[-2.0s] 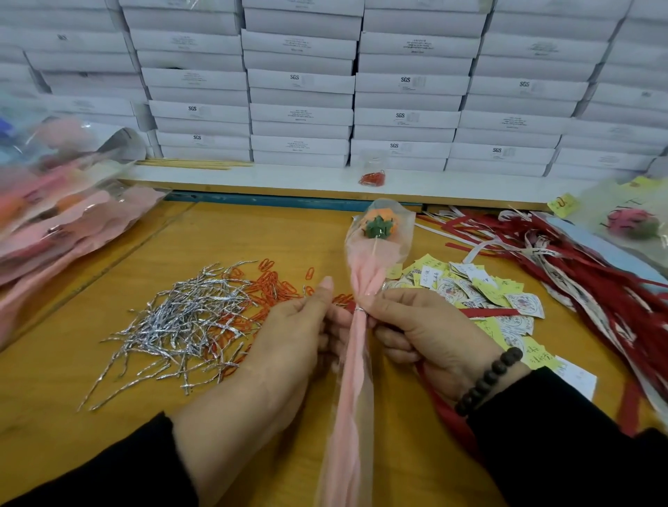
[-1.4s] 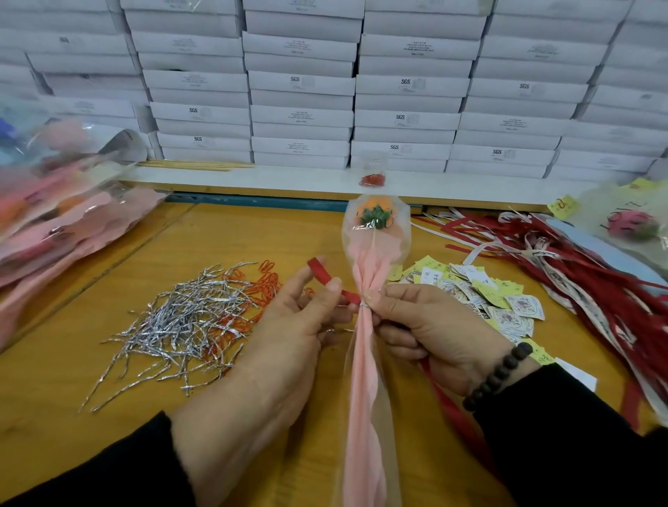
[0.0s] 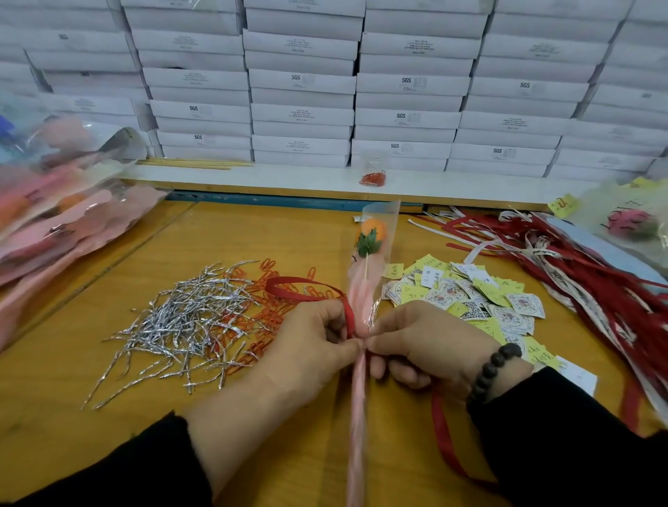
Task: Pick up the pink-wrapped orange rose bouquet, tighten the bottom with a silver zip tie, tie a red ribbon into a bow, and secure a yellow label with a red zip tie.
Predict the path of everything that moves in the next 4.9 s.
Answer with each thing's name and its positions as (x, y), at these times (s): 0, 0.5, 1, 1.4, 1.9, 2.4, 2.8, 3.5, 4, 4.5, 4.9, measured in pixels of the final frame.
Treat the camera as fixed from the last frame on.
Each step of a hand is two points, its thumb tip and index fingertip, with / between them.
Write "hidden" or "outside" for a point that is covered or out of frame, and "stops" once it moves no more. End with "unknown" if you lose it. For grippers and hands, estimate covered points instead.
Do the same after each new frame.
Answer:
red ribbon: (351, 323) (371, 341) (372, 345) (373, 346) (373, 348) (375, 351) (375, 351) (358, 325) (364, 320) (365, 330) (362, 320)
left hand: (362, 341)/(358, 336) (366, 345)/(371, 316) (367, 345)/(361, 254) (370, 345)/(362, 255) (372, 344)/(364, 257) (372, 345)/(363, 257) (373, 343)/(359, 256) (374, 349)/(366, 243) (379, 345)/(372, 284) (366, 317)/(364, 317) (355, 312)/(355, 324)
right hand: (360, 340)/(366, 355) (417, 299)/(390, 291) (412, 260)/(406, 268) (415, 248)/(416, 268) (425, 268)/(428, 267) (459, 262)/(481, 238) (412, 293)/(454, 315) (361, 308)/(354, 320) (353, 305)/(358, 329) (353, 304)/(366, 324) (359, 333)/(361, 293)

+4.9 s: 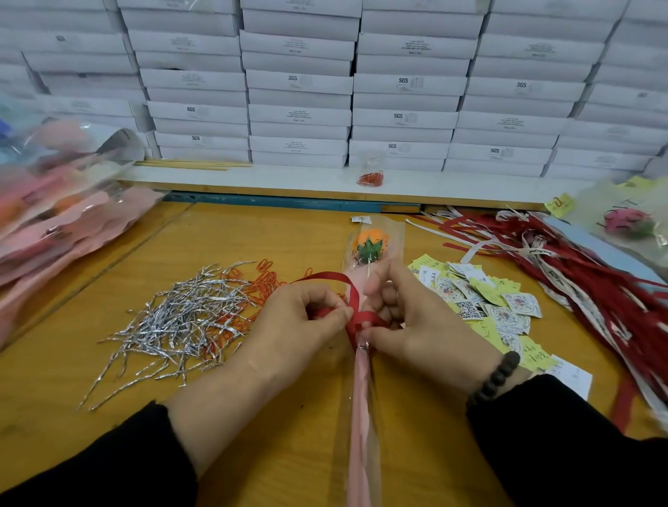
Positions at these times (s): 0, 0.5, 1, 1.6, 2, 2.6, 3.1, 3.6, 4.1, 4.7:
pink-wrapped orange rose bouquet: (362, 338) (360, 338) (361, 339) (348, 336) (366, 331) (364, 319) (358, 323) (369, 311) (375, 307) (364, 307)
red ribbon: (358, 320) (356, 325) (358, 333) (353, 328) (361, 321) (362, 310) (356, 314) (365, 301) (368, 297) (361, 296)
left hand: (351, 312)/(351, 324) (355, 310)/(353, 326) (358, 311)/(352, 328) (354, 312)/(352, 331) (342, 303)/(339, 321) (330, 300)/(325, 317) (321, 297)/(317, 315) (319, 297)/(313, 316) (321, 297)/(312, 316) (308, 296)/(303, 314)
right hand: (354, 333)/(357, 294) (361, 317)/(332, 287) (355, 329)/(364, 342) (351, 337)/(357, 334) (380, 326)/(372, 307) (377, 307)/(393, 306) (379, 312)/(396, 323) (405, 292)/(418, 300) (415, 275)/(422, 288) (428, 288)/(429, 294)

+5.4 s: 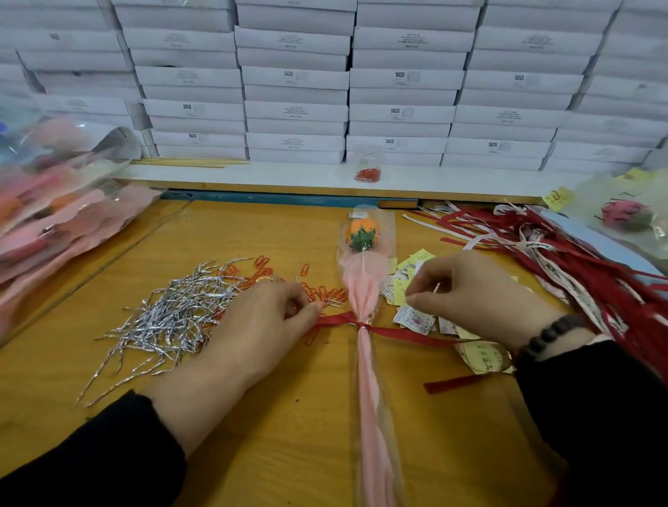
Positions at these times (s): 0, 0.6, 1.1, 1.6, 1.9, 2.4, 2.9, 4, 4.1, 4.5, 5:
pink-wrapped orange rose bouquet: (363, 328) (373, 297) (372, 305) (339, 327) (336, 329) (335, 329) (336, 332) (333, 322) (331, 318) (347, 312) (348, 310)
red ribbon: (361, 324) (368, 285) (367, 297) (334, 316) (331, 311) (336, 323) (341, 312) (341, 312) (338, 310) (339, 304) (338, 302)
left hand: (326, 298)/(313, 317) (331, 298)/(317, 296) (352, 331)/(343, 350) (310, 279)/(324, 269) (332, 278)/(337, 320) (337, 285)/(335, 332) (352, 303)/(338, 344) (328, 308)/(328, 322) (320, 304)/(323, 316) (308, 302)/(311, 309) (296, 296)/(297, 306)
right hand: (402, 292)/(403, 296) (377, 293)/(380, 302) (377, 302)/(378, 309) (328, 329)/(348, 338) (323, 333)/(347, 339) (373, 288)/(371, 316) (346, 321)/(325, 303) (353, 306)/(354, 317) (355, 307)/(357, 317) (374, 307)/(374, 317) (387, 305)/(387, 316)

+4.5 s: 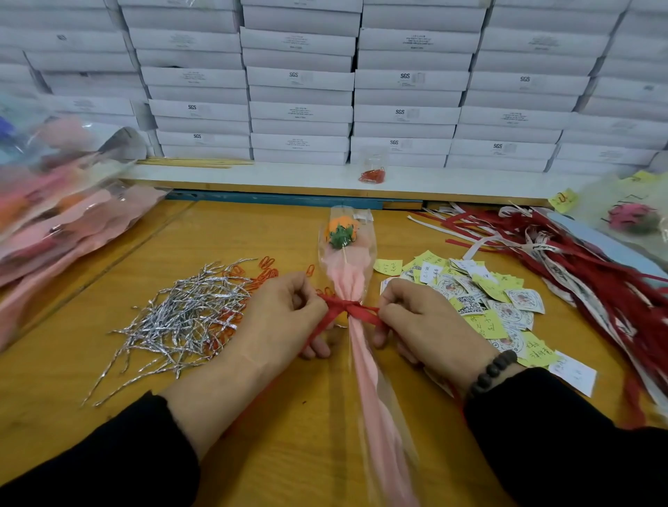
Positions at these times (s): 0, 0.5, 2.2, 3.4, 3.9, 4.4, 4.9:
pink-wrapped orange rose bouquet: (354, 314) (355, 311) (285, 342) (277, 385) (276, 396) (288, 401) (285, 410)
red ribbon: (345, 305) (345, 303) (273, 362) (128, 445) (93, 458) hidden hidden
left hand: (314, 303)/(317, 310) (303, 297)/(304, 307) (302, 362)/(309, 344) (322, 323)/(331, 328) (353, 298)/(337, 311) (338, 303)/(332, 309) (341, 305)/(336, 306)
right hand: (381, 308)/(380, 318) (394, 306)/(394, 318) (362, 263)/(356, 291) (343, 280)/(348, 295) (334, 293)/(339, 288) (343, 310)/(343, 282) (425, 284)/(427, 272)

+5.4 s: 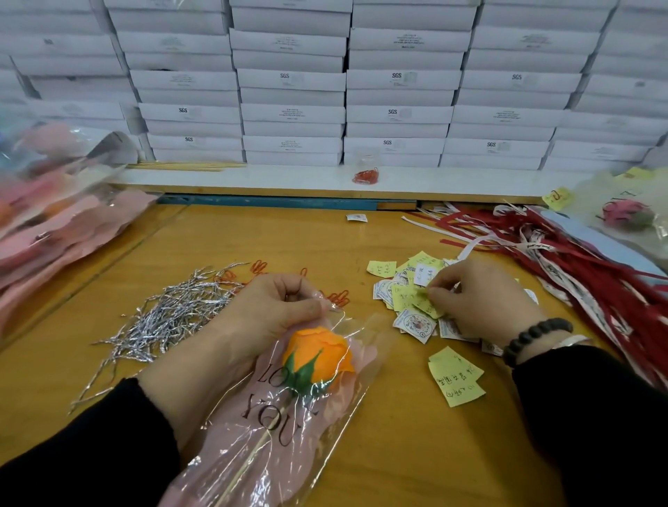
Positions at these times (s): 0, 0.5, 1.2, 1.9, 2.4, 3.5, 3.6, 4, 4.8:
yellow paper label: (427, 302) (364, 262) (326, 279) (323, 300) (330, 279) (328, 285) (321, 300) (317, 305) (317, 305)
left hand: (334, 307)/(326, 309) (334, 307)/(327, 311) (330, 308)/(335, 297) (327, 321)/(338, 308) (310, 261)/(331, 308) (314, 290)/(324, 302) (320, 289)/(330, 299) (323, 299)/(327, 309) (317, 306)/(315, 314)
right hand: (427, 283)/(424, 293) (358, 267)/(359, 255) (330, 274)/(322, 266) (321, 296)/(318, 291) (337, 270)/(334, 268) (328, 271)/(331, 277) (316, 287)/(320, 293) (314, 285)/(322, 288) (341, 289)/(337, 293)

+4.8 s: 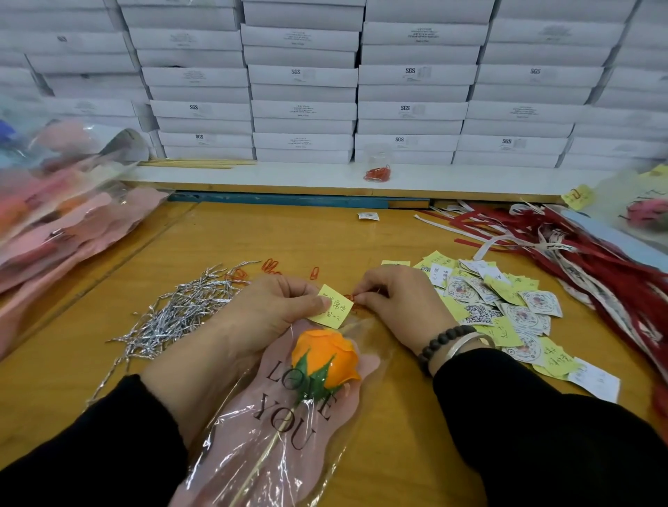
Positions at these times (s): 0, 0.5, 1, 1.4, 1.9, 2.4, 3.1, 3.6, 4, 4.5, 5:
red paper clip: (352, 298) (360, 274) (347, 285) (343, 286) (366, 269) (345, 288) (347, 287) (345, 291) (352, 286) (345, 292) (341, 294)
left hand: (331, 306)/(330, 315) (333, 304)/(337, 309) (333, 302)/(338, 310) (332, 303)/(336, 306) (332, 303)/(336, 308) (335, 307)/(338, 310) (339, 305)/(345, 306) (335, 304)/(343, 306) (341, 299)/(342, 312) (340, 301)/(343, 312) (335, 296)/(344, 303)
right hand: (355, 289)/(350, 293) (355, 277)/(349, 262) (342, 277)/(342, 277) (339, 277)/(343, 281) (364, 261)/(352, 261) (340, 279)/(335, 267) (337, 272)/(349, 275) (337, 271)/(348, 275) (344, 266)/(354, 271) (335, 271)/(347, 276) (329, 279)/(339, 288)

